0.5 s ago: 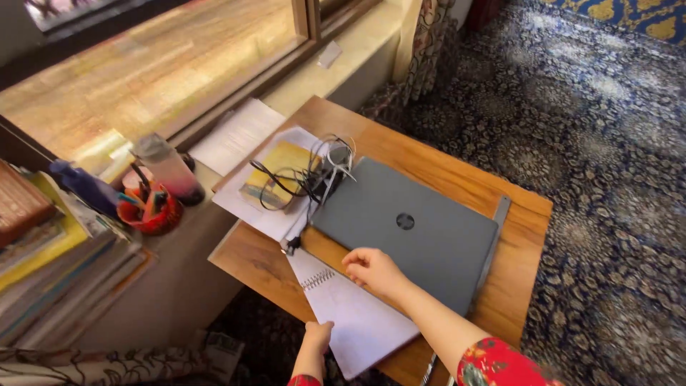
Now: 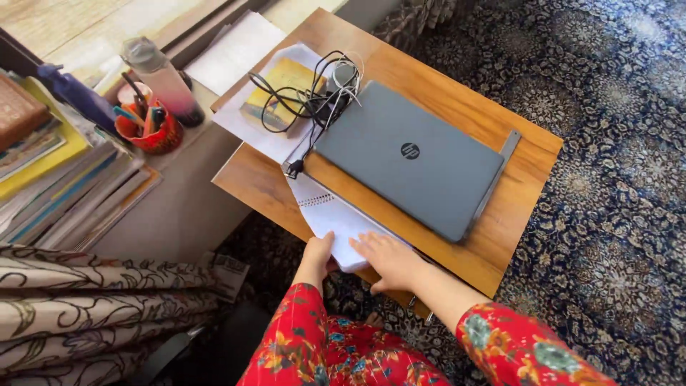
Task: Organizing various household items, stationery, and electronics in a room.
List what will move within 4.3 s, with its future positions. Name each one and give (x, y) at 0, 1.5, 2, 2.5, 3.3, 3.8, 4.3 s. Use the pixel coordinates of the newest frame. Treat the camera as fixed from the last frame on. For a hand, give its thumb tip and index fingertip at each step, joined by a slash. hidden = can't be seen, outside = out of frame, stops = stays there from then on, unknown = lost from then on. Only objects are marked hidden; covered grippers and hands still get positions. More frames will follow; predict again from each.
spiral notebook with blue floral cover: (341, 227) (285, 118) (375, 166) (391, 173) (369, 141) stops
wooden sliding keyboard tray: (287, 210) (287, 210) (287, 210) (287, 210) (320, 237) (331, 225) hidden
left hand: (333, 232)/(338, 236) (190, 97)/(222, 91) (323, 162)/(328, 167) (313, 175)/(310, 172) (287, 242)/(288, 237) (296, 217)/(298, 202) (318, 206)/(319, 194)
right hand: (371, 291)/(348, 240) (343, 128)/(333, 103) (416, 190)/(390, 173) (425, 227)/(404, 198) (364, 330)/(370, 302) (375, 303)/(379, 271) (386, 300)/(398, 271)

